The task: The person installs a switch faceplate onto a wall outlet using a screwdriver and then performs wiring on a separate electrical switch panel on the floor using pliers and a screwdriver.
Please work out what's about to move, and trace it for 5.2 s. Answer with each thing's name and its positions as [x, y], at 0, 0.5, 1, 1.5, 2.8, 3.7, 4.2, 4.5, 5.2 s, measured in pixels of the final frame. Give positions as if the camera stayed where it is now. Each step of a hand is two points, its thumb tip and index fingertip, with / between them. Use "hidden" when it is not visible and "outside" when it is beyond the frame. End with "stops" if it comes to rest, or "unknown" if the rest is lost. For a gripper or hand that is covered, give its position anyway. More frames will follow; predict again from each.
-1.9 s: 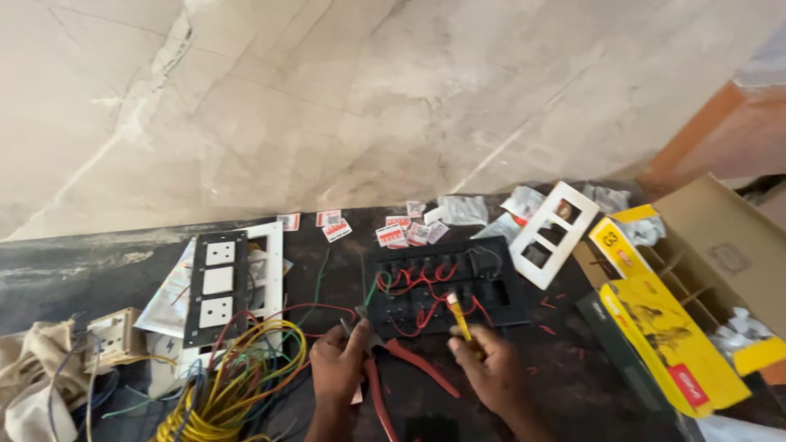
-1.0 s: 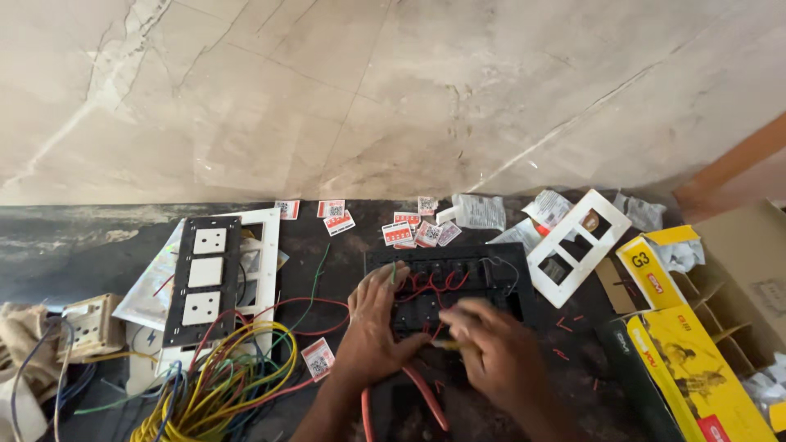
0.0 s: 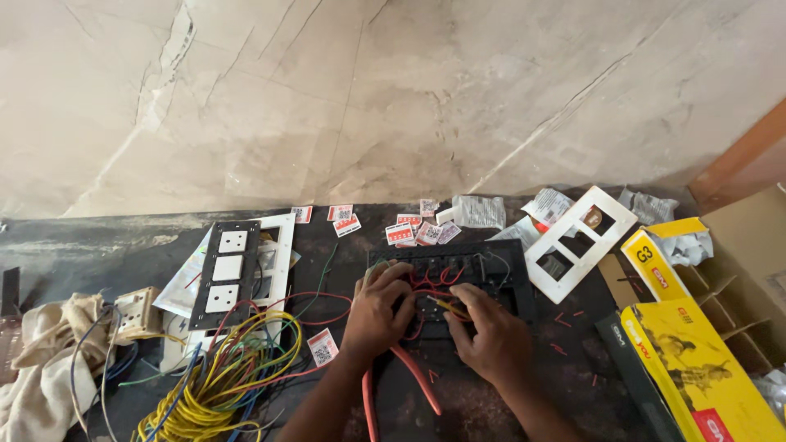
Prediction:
right hand: [448, 314]/[457, 288] [457, 322]/[465, 290] [452, 318]/[464, 316] stops

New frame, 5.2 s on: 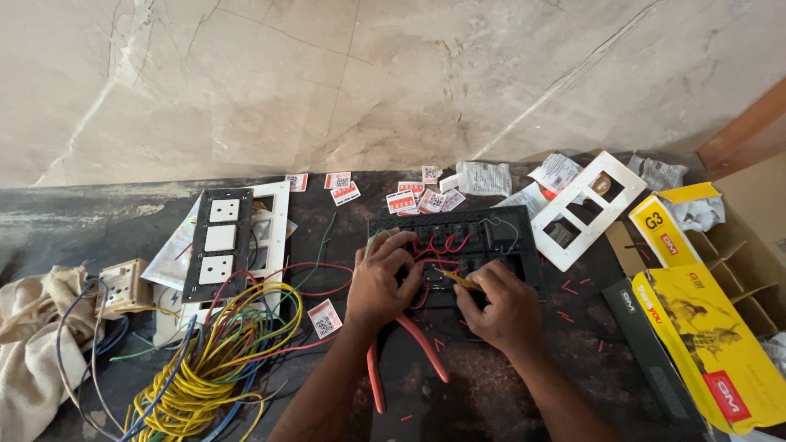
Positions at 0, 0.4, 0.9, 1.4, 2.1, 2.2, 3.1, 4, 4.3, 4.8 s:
yellow screwdriver: [463, 282] [465, 283] [464, 283] [460, 282] [456, 281] [457, 281] [486, 299] [459, 346] [492, 303] [475, 290]
red-handled pliers: [392, 329] [392, 329] [392, 329] [392, 329] [351, 321] [329, 315] [320, 312] stops
left hand: [421, 269]/[411, 270] [422, 269]/[413, 270] [421, 270]/[412, 270] [421, 281]/[415, 258] [397, 363]/[378, 355] [382, 348]/[366, 345] [410, 311]/[398, 290] [410, 311]/[399, 297] stops
right hand: [459, 286]/[473, 284] [459, 287]/[475, 284] [459, 287]/[473, 285] [456, 287]/[469, 283] [453, 281]/[464, 279] [452, 280]/[464, 279] [466, 288]/[479, 268] [461, 352]/[454, 326] [474, 307]/[469, 307] [456, 304]/[457, 310]

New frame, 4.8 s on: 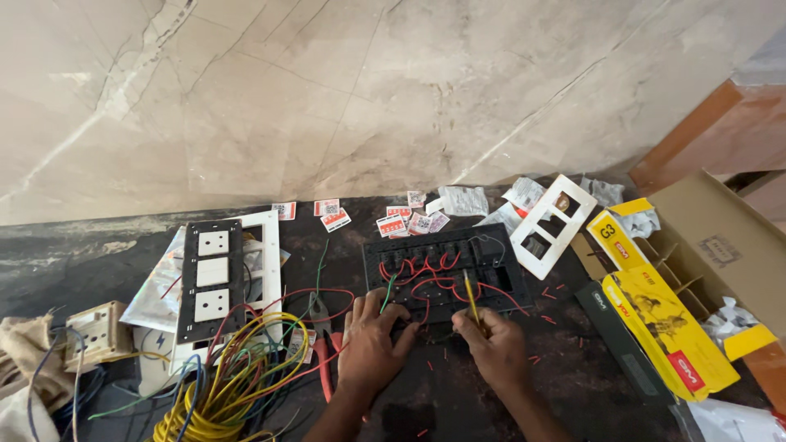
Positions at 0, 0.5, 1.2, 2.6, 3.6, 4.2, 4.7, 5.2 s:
yellow screwdriver: [473, 303] [468, 301] [468, 301] [475, 296] [502, 302] [541, 286] [521, 244] [528, 239]
white three-opening faceplate: [553, 226] [553, 226] [553, 226] [553, 226] [553, 226] [553, 226] [566, 218] [573, 211]
left hand: [415, 329]/[404, 317] [414, 328]/[404, 317] [417, 330]/[407, 315] [420, 329]/[408, 316] [417, 335]/[408, 312] [420, 335]/[385, 273] [427, 319]/[400, 274] [425, 325]/[392, 276]
right hand: [457, 318]/[457, 323] [450, 321]/[453, 317] [451, 321]/[455, 321] [461, 321]/[457, 312] [488, 283]/[524, 253] [519, 274]/[563, 247] [530, 264]/[535, 241] [529, 271]/[548, 259]

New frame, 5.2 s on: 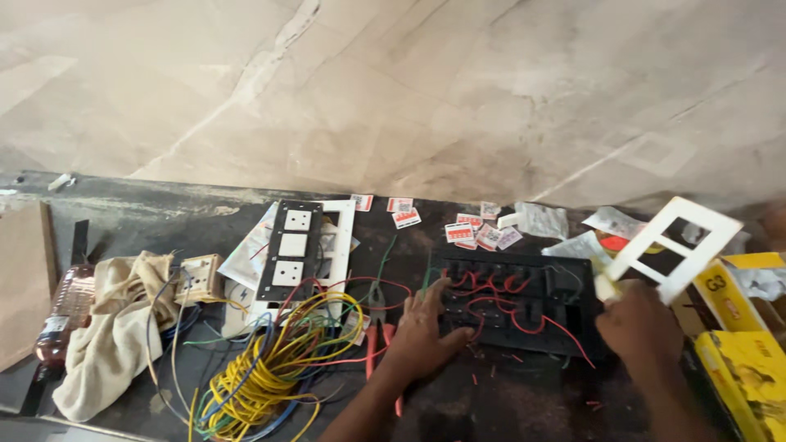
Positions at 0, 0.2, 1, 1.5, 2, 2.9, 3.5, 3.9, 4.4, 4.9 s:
yellow screwdriver: [607, 273] [656, 258] [568, 323] [611, 320] [629, 333] [551, 231] [482, 304] [523, 277] [548, 284] [582, 232]
white three-opening faceplate: [669, 252] [706, 229] [498, 283] [539, 267] [565, 268] [469, 235] [430, 212] stops
narrow black panel with white sockets: [292, 249] [292, 249] [294, 239] [383, 206] [396, 229] [384, 219] [436, 252] [487, 250] [487, 243] [486, 257]
left hand: [469, 335]/[446, 279] [455, 309]/[437, 261] [324, 260]/[277, 220] [353, 202]/[399, 211] [366, 212]/[414, 209] [385, 212]/[391, 205] [410, 225]/[454, 237] [440, 257]/[486, 265] [448, 256]/[475, 237] [443, 238]/[477, 237]
right hand: [601, 308]/[627, 299] [629, 290]/[667, 282] [565, 293]/[546, 295] [608, 304]/[586, 304] [630, 314]/[613, 308] [511, 237]/[551, 205] [462, 330]/[477, 300] [463, 299]/[502, 266] [509, 278]/[521, 279] [563, 253]/[555, 263]

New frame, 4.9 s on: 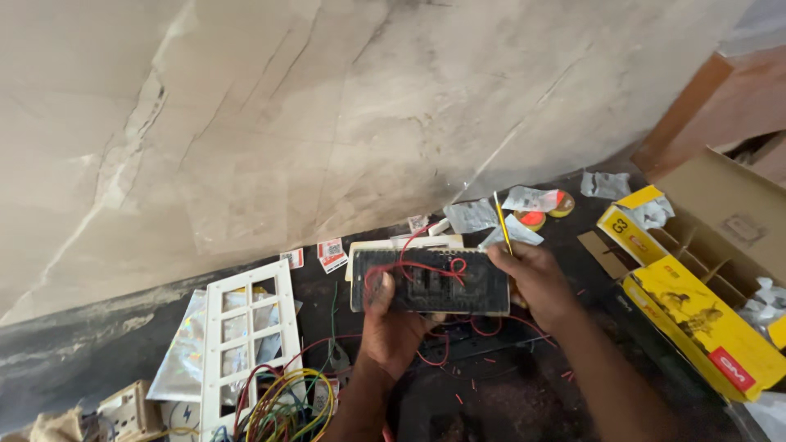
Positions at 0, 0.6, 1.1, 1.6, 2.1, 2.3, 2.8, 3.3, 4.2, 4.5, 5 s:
yellow screwdriver: [504, 228] [479, 246] [481, 245] [482, 246] [479, 240] stops
narrow black panel with white sockets: [430, 281] [411, 260] [416, 262] stops
left hand: [383, 279]/[415, 265] [396, 274]/[401, 256] [409, 278]/[409, 258] [410, 281]/[408, 261] [409, 283]/[409, 262] [410, 281]/[408, 260] stops
right hand: [495, 253]/[491, 263] [471, 262]/[466, 260] [476, 271]/[479, 271] [473, 264]/[479, 275] [477, 247]/[480, 278] [478, 249]/[480, 275] [470, 253]/[480, 276] stops

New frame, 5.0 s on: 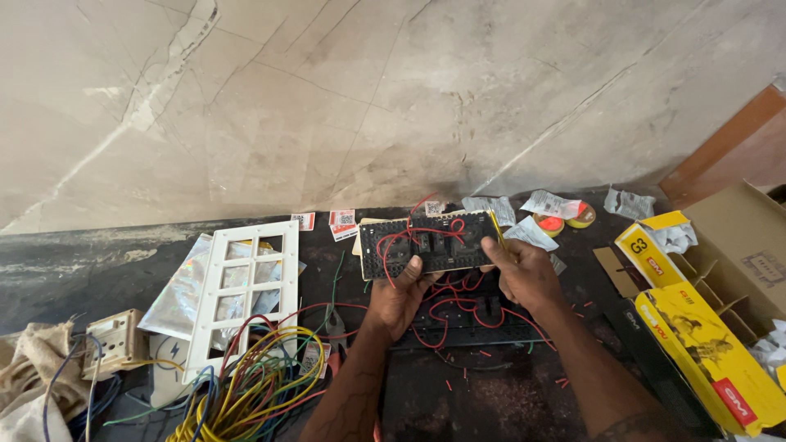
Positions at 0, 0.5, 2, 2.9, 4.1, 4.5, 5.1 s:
yellow screwdriver: [497, 232] [520, 266] [452, 292] [456, 284] [467, 278] [485, 278] [540, 233]
right hand: [489, 242]/[489, 269] [499, 253]/[510, 231] [442, 316]/[442, 282] [444, 310]/[446, 282] [450, 303]/[454, 279] [468, 295]/[475, 273] [520, 251]/[528, 231]

